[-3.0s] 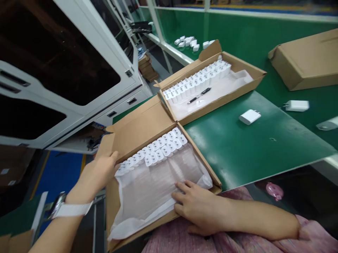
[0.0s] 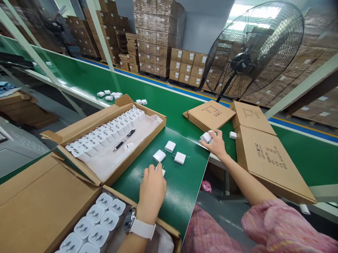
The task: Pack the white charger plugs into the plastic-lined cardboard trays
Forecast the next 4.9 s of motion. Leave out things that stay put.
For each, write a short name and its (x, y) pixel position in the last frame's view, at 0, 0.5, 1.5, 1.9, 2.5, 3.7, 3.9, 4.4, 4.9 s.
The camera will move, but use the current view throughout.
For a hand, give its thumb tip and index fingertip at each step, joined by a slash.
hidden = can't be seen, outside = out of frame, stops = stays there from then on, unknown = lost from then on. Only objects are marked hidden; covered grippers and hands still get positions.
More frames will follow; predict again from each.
white charger plug: hidden (188, 148) (188, 148) (188, 148) (188, 148) (188, 148) (174, 152) (190, 166) (194, 171)
white charger plug: hidden hidden (179, 180) (178, 179) (186, 173) stops
stack of white charger plugs: hidden hidden (165, 184) (165, 184) (164, 186) (171, 180) (168, 181) (173, 179) (169, 176)
left hand: (160, 177)/(161, 168) (160, 175)/(158, 165) (156, 180)/(164, 166) (152, 172)/(152, 169) (164, 196)/(164, 179) (171, 191)/(165, 172) (160, 198)/(155, 170) (179, 191)/(170, 169) (173, 166)/(171, 166)
right hand: (200, 141)/(206, 136) (217, 128)/(217, 124) (182, 189)/(174, 175) (181, 183)/(174, 174) (174, 172)/(166, 164) (191, 166)/(176, 158) (184, 153)/(172, 154) (193, 174)/(186, 162) (194, 166)/(194, 156)

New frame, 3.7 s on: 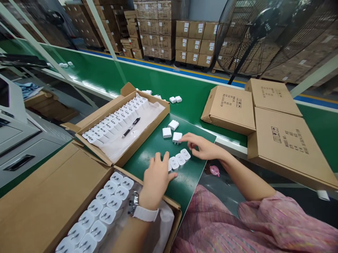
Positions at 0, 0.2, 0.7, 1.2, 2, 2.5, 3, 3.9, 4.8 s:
white charger plug: (167, 132) (167, 132) (167, 132) (167, 132) (167, 132) (167, 132) (167, 132) (167, 132) (171, 150)
white charger plug: (177, 137) (176, 137) (192, 151) (194, 156) (194, 156) (194, 156) (194, 156) hidden hidden
stack of white charger plugs: (173, 163) (170, 164) (175, 163) (168, 159) outside outside hidden hidden hidden
left hand: (173, 173)/(167, 156) (163, 178)/(158, 154) (180, 172)/(172, 153) (170, 150)/(171, 151) outside outside (127, 213)/(116, 186) (166, 164)/(167, 156) (169, 159)/(164, 153)
right hand: (193, 150)/(177, 143) (187, 139)/(174, 139) (195, 158)/(188, 147) (194, 150)/(194, 141) outside outside outside (176, 132)/(170, 126) (184, 145)/(171, 135)

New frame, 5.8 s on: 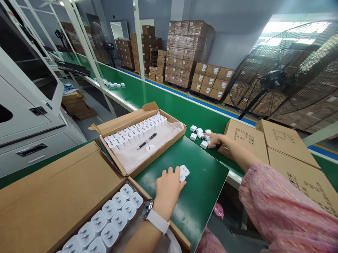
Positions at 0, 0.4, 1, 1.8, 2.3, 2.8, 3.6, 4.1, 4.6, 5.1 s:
closed flat cardboard box: (246, 141) (246, 141) (246, 141) (246, 141) (246, 141) (246, 141) (248, 141) (299, 121) (318, 163) (318, 163)
left hand: (182, 182)/(177, 174) (183, 183)/(177, 174) (182, 183)/(178, 174) (182, 183)/(178, 174) (182, 182)/(177, 173) (182, 182)/(177, 173) (182, 178)/(177, 171) stops

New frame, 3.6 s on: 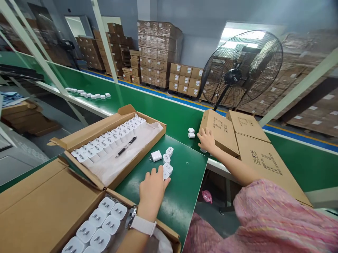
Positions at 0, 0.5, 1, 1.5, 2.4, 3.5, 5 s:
closed flat cardboard box: (219, 131) (251, 110) (269, 140) stops
right hand: (199, 140)/(195, 134) (240, 126)/(237, 117) (222, 152)/(225, 141) (217, 147)/(219, 144) (206, 134)/(207, 133) (229, 145)/(223, 138) (178, 157)/(172, 153)

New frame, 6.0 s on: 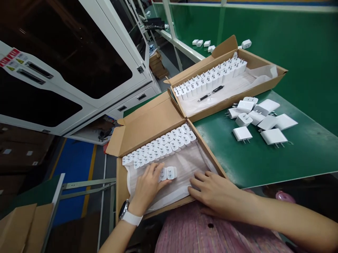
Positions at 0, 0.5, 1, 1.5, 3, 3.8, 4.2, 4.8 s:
stack of white charger plugs: (167, 174) (165, 175) (148, 180) (129, 165) hidden hidden hidden hidden
white charger plug: hidden hidden hidden hidden (276, 116) (276, 116) (273, 117) (258, 134)
left hand: (168, 179)/(164, 165) (165, 181)/(162, 169) (150, 185)/(149, 174) (140, 170)/(137, 159) (238, 134)/(242, 130) (233, 143)/(235, 137) (232, 139)/(231, 133) (234, 141)/(234, 134)
right hand: (199, 209)/(195, 194) (200, 208)/(194, 196) (200, 206)/(194, 196) (199, 205)/(194, 195) (262, 139)/(262, 129) (250, 129)/(243, 133) (270, 119)/(273, 108) (256, 141)/(253, 124)

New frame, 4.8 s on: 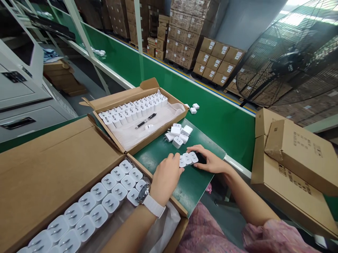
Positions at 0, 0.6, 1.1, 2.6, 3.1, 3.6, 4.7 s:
stack of white charger plugs: (183, 160) (180, 160) (180, 161) (184, 163) (170, 166) (115, 224) (127, 201)
white charger plug: (193, 157) (194, 160) (194, 160) (192, 161) (194, 163) (195, 164) (187, 165)
left hand: (181, 169)/(180, 162) (186, 159)/(170, 149) (180, 168)/(176, 160) (185, 170)/(180, 158) (163, 140)/(173, 152) (125, 228)/(115, 213) (189, 174)/(185, 155)
right hand: (195, 164)/(189, 150) (190, 141)/(188, 140) (182, 145)/(175, 141) (193, 171)/(185, 155) (198, 169)/(194, 153) (193, 172)/(189, 158) (196, 167)/(192, 158)

